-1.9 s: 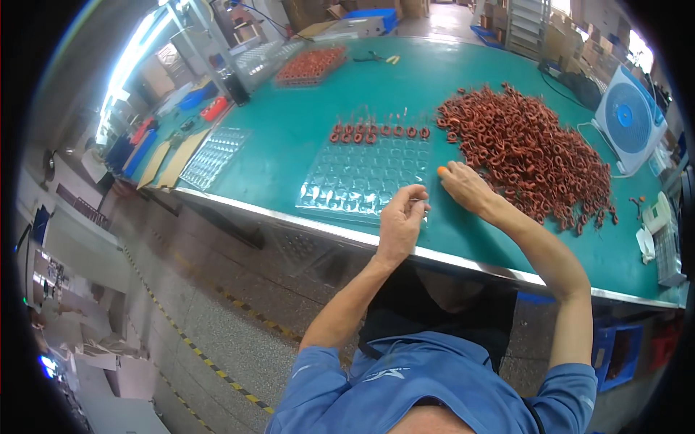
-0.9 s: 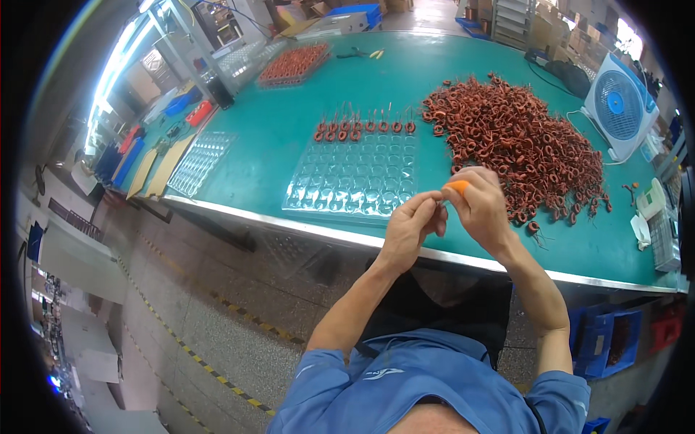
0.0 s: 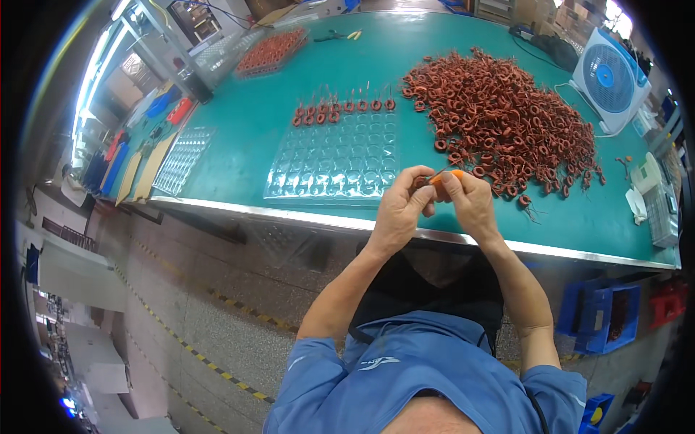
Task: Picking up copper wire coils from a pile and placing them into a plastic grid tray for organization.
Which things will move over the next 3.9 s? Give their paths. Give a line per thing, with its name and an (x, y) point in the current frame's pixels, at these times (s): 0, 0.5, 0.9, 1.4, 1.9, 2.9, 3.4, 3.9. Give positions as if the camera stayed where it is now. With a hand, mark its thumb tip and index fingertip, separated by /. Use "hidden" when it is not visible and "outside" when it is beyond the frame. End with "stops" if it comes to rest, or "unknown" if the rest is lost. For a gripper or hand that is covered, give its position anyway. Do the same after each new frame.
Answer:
copper wire coil: (425, 182) (425, 189) (433, 195) (417, 200) (395, 198) (437, 202) (425, 200) (404, 198)
left hand: (428, 186)/(430, 172) (432, 194)/(433, 189) (416, 178)/(434, 201) (417, 211)/(420, 190) (406, 197)/(413, 189) (430, 232)/(427, 217) (433, 210)/(425, 192) (408, 200)/(414, 183)
right hand: (440, 178)/(433, 185) (455, 178)/(463, 150) (450, 177)/(453, 157) (438, 186)/(426, 189) (438, 188)/(426, 195) (446, 203)/(444, 216) (443, 191)/(445, 198) (421, 191)/(411, 169)

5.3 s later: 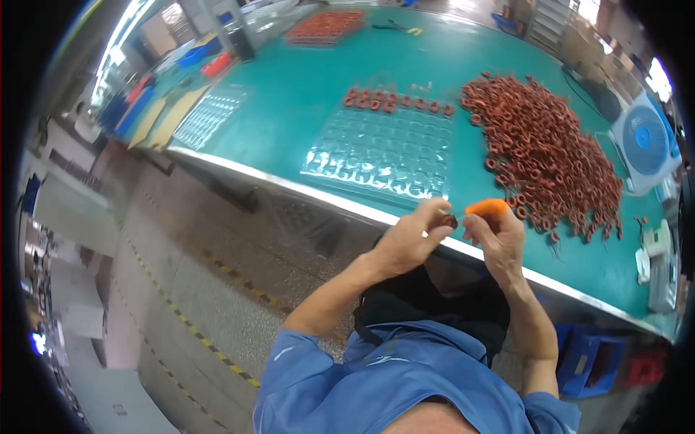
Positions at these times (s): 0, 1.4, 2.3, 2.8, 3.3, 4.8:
copper wire coil: (447, 221) (410, 111) stops
copper wire coil: hidden hidden (492, 195) (475, 209) (480, 211) (475, 230)
left hand: (444, 228)/(444, 205) (392, 172)/(392, 163) (481, 186)/(489, 188) (479, 212)/(480, 204) (474, 193)/(484, 199) (482, 238)/(486, 223)
right hand: (472, 215)/(473, 209) (508, 201)/(502, 183) (504, 178)/(506, 152) (491, 200)/(481, 195) (487, 209)/(492, 208) (501, 214)/(494, 216)

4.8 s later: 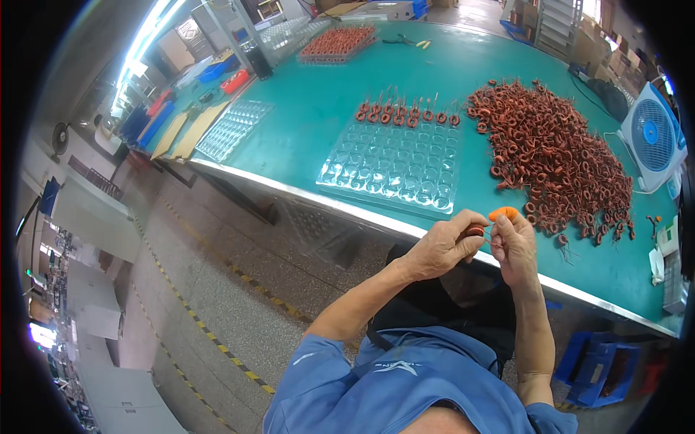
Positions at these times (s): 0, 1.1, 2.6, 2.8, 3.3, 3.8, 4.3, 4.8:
copper wire coil: (475, 231) (488, 238) (429, 113) (431, 120) (427, 125) stops
copper wire coil: hidden hidden hidden hidden hidden (511, 181) (497, 194) (477, 210)
left hand: (482, 238)/(486, 224) (484, 250)/(486, 231) (394, 182)/(387, 163) (398, 178)/(394, 163) (394, 178)/(393, 170) (393, 171)/(393, 164) (482, 195)/(494, 194) (479, 207)/(489, 204)
right hand: (501, 214)/(495, 218) (499, 228)/(494, 239) (438, 101)/(438, 100) (430, 106)/(430, 105) (508, 191)/(505, 184) (524, 178)/(525, 172) (483, 216)/(485, 191) (496, 215)/(497, 192)

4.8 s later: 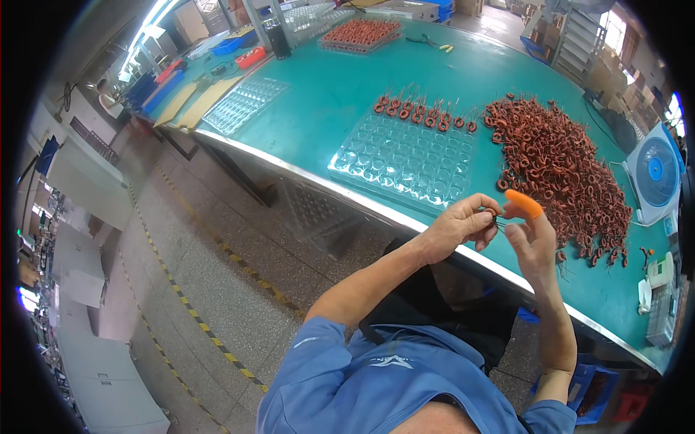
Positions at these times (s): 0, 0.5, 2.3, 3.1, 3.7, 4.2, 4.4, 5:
copper wire coil: (488, 216) (493, 222) (498, 252) (506, 261) (489, 236) (498, 252) (497, 247) (491, 236)
left hand: (490, 213)/(499, 212) (496, 217)/(504, 220) (504, 258)/(509, 241) (510, 263)/(516, 254) (499, 237)/(506, 232) (499, 266)/(508, 246) (503, 262)/(506, 238) (496, 234)/(502, 232)
right hand: (505, 223)/(508, 201) (506, 227)/(515, 221) (520, 259)/(521, 254) (535, 252)/(524, 248) (548, 247)/(531, 241) (523, 243)/(510, 255) (517, 246)/(514, 253) (513, 232)/(506, 223)

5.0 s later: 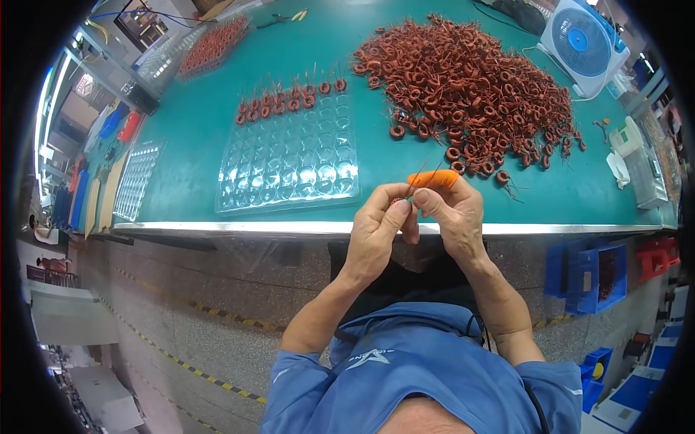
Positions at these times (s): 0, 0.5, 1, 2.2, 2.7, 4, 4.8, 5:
copper wire coil: (402, 203) (377, 205) (330, 94) (323, 101) stops
copper wire coil: hidden hidden hidden (413, 118) (398, 140) (410, 161) (379, 163) (381, 168)
left hand: (404, 201)/(413, 191) (380, 198)/(387, 191) (342, 179)/(329, 160) (356, 165)/(349, 151) (403, 142)/(409, 133) (422, 157)/(422, 160) (393, 167)/(389, 154) (389, 162)/(394, 161)
right hand: (422, 190)/(414, 179) (418, 169)/(412, 162) (338, 83)/(336, 81) (423, 105)/(417, 98) (435, 124)/(426, 102) (433, 153)/(435, 147) (411, 155)/(406, 157) (417, 148)/(417, 132)

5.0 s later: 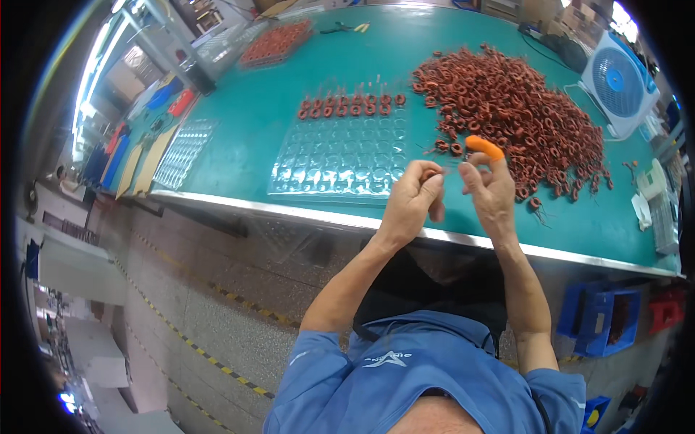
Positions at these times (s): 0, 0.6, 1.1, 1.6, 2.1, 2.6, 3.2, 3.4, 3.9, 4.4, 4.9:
copper wire coil: (431, 175) (440, 181) (429, 183) (439, 196) (426, 206) (420, 211) (409, 202) (410, 196) (401, 107) stops
left hand: (439, 170)/(442, 171) (454, 186)/(455, 177) (438, 183)/(435, 170) (447, 214)/(437, 193) (430, 202)/(435, 197) (433, 207)/(432, 211) (422, 205)/(425, 196) (424, 201)/(420, 185) (396, 184)/(389, 168) (405, 188)/(397, 170) (452, 159)/(455, 158)
right hand: (464, 162)/(464, 148) (479, 176)/(470, 170) (458, 177)/(447, 186) (454, 191)/(453, 200) (451, 193)/(441, 175) (465, 183)/(448, 192) (467, 177)/(460, 172) (433, 184)/(431, 177) (404, 93)/(407, 92) (460, 161)/(457, 161) (475, 132)/(470, 122)

